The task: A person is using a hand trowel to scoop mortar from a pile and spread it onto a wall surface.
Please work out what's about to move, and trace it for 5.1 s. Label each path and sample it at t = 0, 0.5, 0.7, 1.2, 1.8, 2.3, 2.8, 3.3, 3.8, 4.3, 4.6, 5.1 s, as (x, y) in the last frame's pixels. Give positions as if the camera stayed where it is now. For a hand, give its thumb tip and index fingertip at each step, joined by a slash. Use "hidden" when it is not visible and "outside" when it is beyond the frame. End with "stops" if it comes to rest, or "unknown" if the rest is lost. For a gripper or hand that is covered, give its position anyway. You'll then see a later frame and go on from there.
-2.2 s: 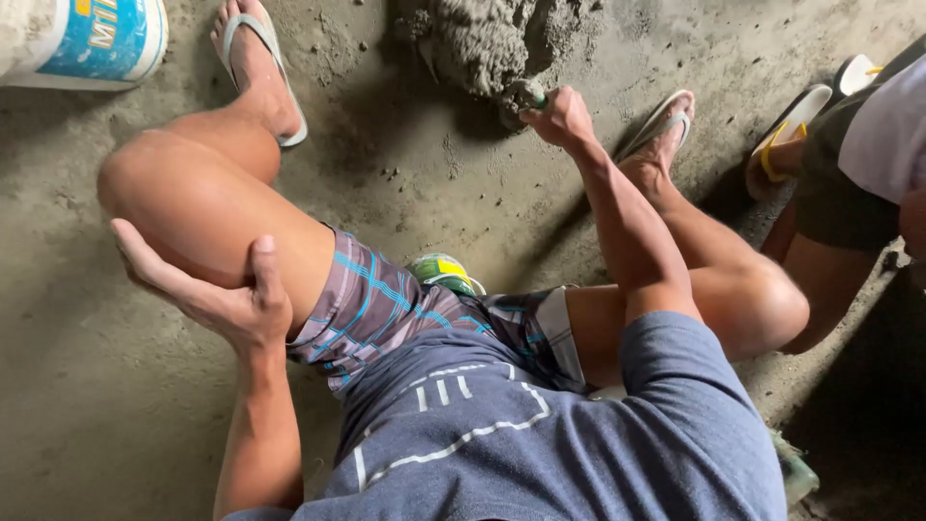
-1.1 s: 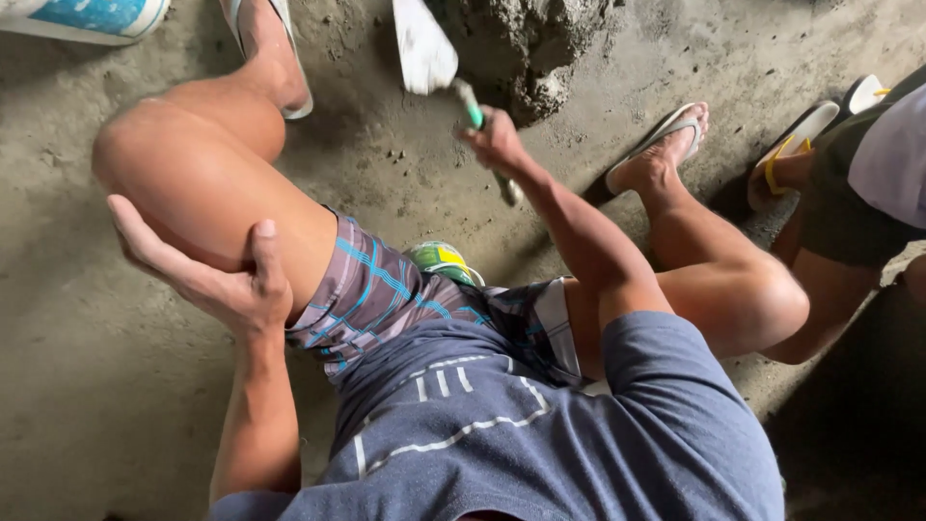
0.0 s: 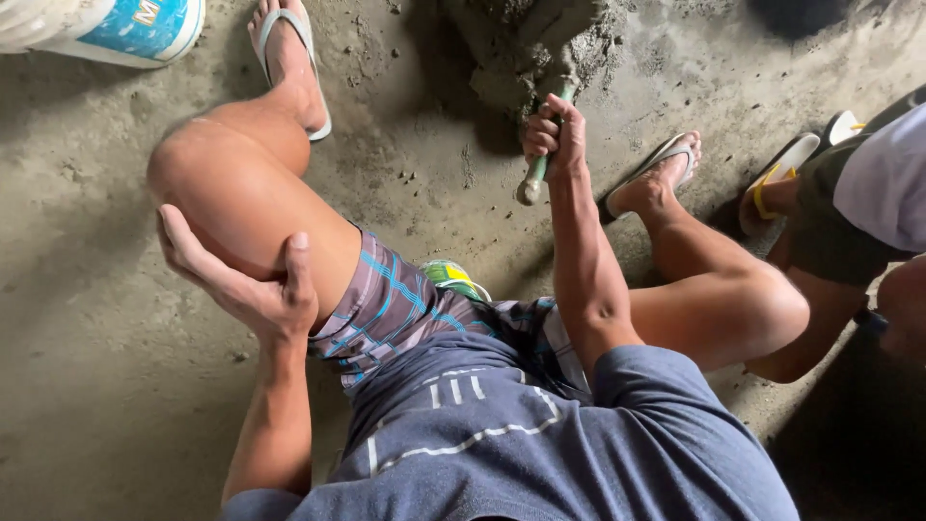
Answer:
green-handled trowel: (566, 75) (546, 98) (510, 101) (469, 117) (461, 158) (456, 174) (455, 107) (435, 138) (457, 34) (514, 98) (587, 79) (497, 113)
left hand: (296, 237)/(166, 213) (281, 248)/(141, 229) (273, 255)/(133, 237) (304, 252)/(174, 223) (298, 246)/(171, 222) (298, 247)/(172, 228) (301, 245)/(177, 225) (315, 232)/(194, 203) (314, 227)/(196, 197) (341, 239)/(239, 198) (518, 214)/(506, 152) (508, 150)/(473, 118)
right hand: (549, 98)/(560, 120) (513, 113)/(513, 134) (477, 130)/(479, 145) (463, 152)/(465, 159) (458, 179)/(473, 194) (454, 183)/(461, 201) (451, 115)/(456, 140) (431, 145)/(442, 169) (451, 37)/(449, 81) (503, 97)/(506, 134) (551, 97)/(550, 135) (555, 218)/(559, 206)

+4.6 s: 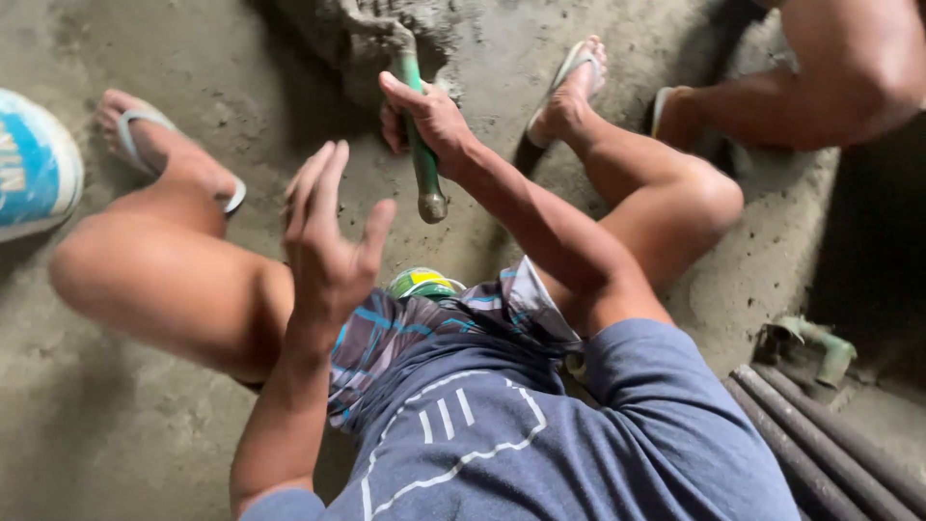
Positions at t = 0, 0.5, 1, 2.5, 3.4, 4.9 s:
green-handled trowel: (404, 43) (364, 114) (432, 193) (434, 107) (328, 69) (402, 90)
left hand: (384, 200)/(341, 148) (392, 142)/(344, 129) (436, 209)/(413, 207) (439, 111)/(413, 135) (330, 47)/(325, 95) (402, 97)/(419, 117)
right hand: (379, 77)/(403, 111) (452, 184)/(456, 171) (464, 252)/(461, 233) (434, 219)/(459, 211) (455, 171)/(472, 166) (468, 156)/(475, 139)

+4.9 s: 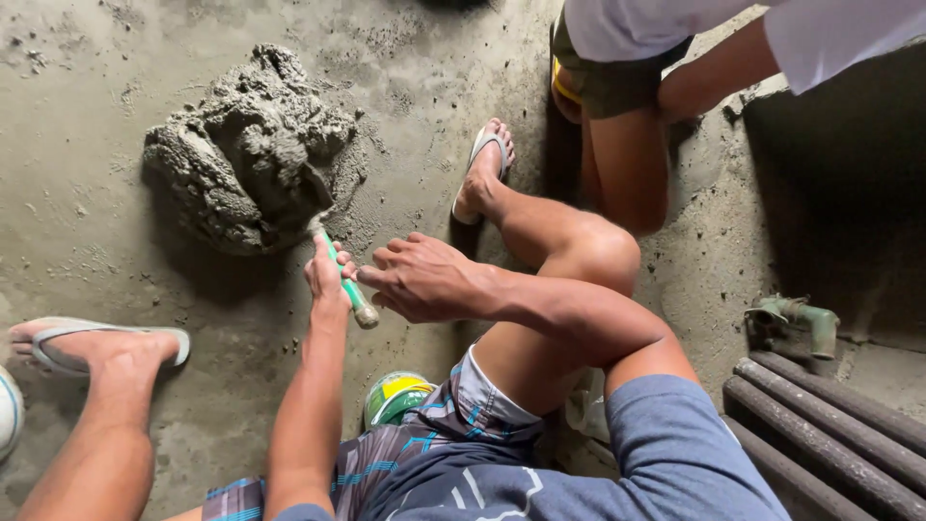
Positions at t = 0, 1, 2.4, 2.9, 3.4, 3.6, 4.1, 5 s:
green-handled trowel: (317, 229) (265, 205) (324, 145) (258, 169) (254, 236) (269, 266) (311, 150) (320, 266)
left hand: (318, 235)/(341, 246) (313, 209)/(328, 219) (345, 360)/(361, 339) (316, 379)/(329, 353) (329, 379)/(346, 356) (336, 374)/(353, 351) stops
right hand: (374, 302)/(378, 283) (373, 288)/(376, 246) (369, 209)/(374, 194) (307, 230)/(312, 219) (324, 280)/(317, 261) (344, 290)/(331, 273) (363, 214)/(366, 202) (395, 282)/(384, 266)

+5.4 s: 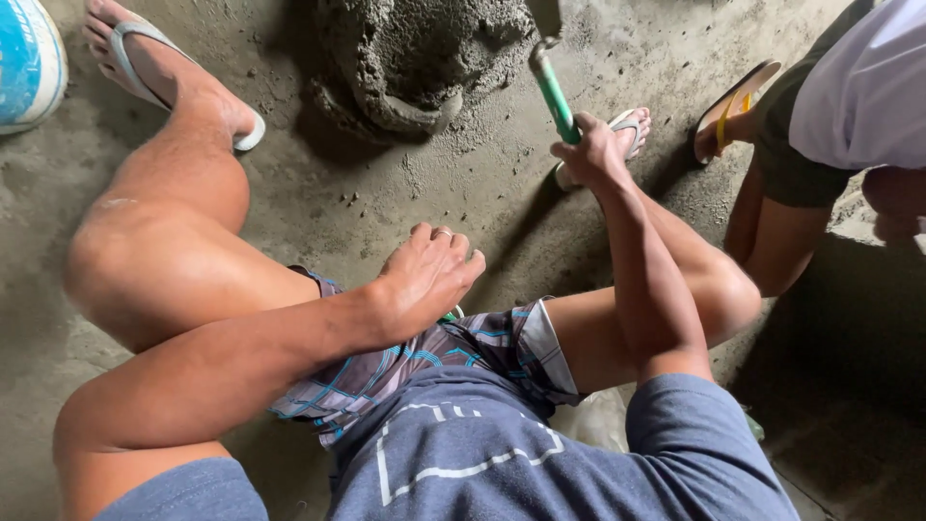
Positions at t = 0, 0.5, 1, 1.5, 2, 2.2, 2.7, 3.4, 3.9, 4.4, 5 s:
green-handled trowel: (538, 59) (486, 83) (471, 159) (536, 14) (391, 30) (378, 74) (476, 87) (432, 46) (437, 133) (543, 81) (453, 127)
left hand: (458, 272)/(473, 259) (456, 275)/(472, 263) (477, 274)/(487, 262) (475, 279)/(480, 265) (477, 284)/(486, 270) (480, 282)/(487, 267) (474, 288)/(480, 273) (485, 289)/(485, 273) (498, 284)/(496, 268) (497, 289)/(498, 268) (492, 290)/(494, 270)
right hand: (551, 147)/(567, 134) (504, 169)/(507, 150) (528, 221)/(525, 200) (544, 103)/(551, 84) (414, 125)/(415, 105) (420, 154)/(415, 141) (509, 171)/(514, 154) (451, 142)/(455, 123) (474, 196)/(477, 180) (564, 158)/(572, 145) (470, 200)/(473, 189)

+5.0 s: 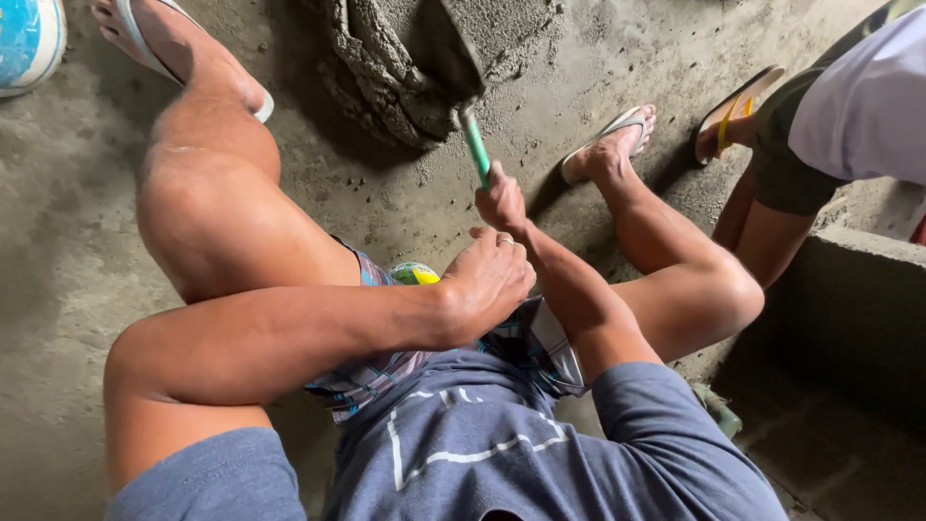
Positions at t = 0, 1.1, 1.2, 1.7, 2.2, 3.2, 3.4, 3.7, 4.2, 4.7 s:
green-handled trowel: (467, 116) (424, 9) (391, 33) (523, 44) (402, 5) (439, 57) (414, 112) (457, 95) (466, 80) (478, 39)
left hand: (512, 283)/(513, 262) (502, 283)/(513, 262) (501, 276)/(507, 256) (506, 278)/(510, 257) (503, 260)/(508, 239) (508, 257)/(516, 239) (515, 261)/(519, 241) (517, 261)/(522, 240) (512, 269)/(515, 247) (514, 271)/(516, 250)
right hand: (481, 190)/(484, 179) (444, 87)/(434, 91) (423, 117)/(420, 110) (516, 126)/(520, 117) (426, 102)/(421, 88) (442, 145)/(440, 134) (448, 191)/(448, 178) (481, 183)/(487, 172) (478, 176)/(481, 176) (494, 121)/(499, 119)

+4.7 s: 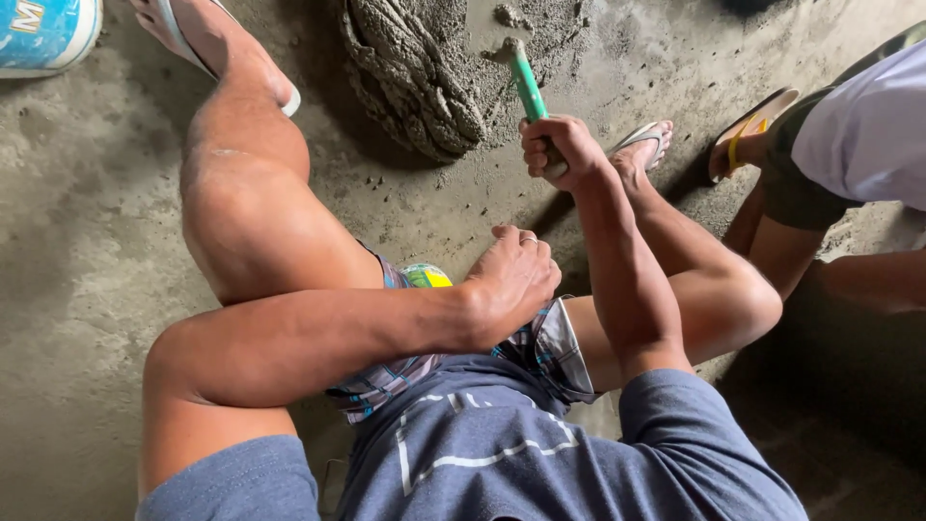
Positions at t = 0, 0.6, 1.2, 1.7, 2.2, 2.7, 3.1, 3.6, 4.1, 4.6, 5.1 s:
green-handled trowel: (515, 51) (511, 45) (510, 42) (517, 15) (512, 45) (495, 23) (443, 10) (492, 51) (549, 83) (502, 60) (530, 38)
right hand: (525, 132)/(529, 130) (523, 124)/(526, 121) (522, 117)/(528, 116) (519, 112)/(522, 109) (518, 131)/(521, 129) (501, 119)/(504, 116) (466, 135)/(472, 133) (500, 172)/(503, 166) (537, 147)/(533, 163) (522, 100)/(531, 134) (540, 75)/(537, 108)

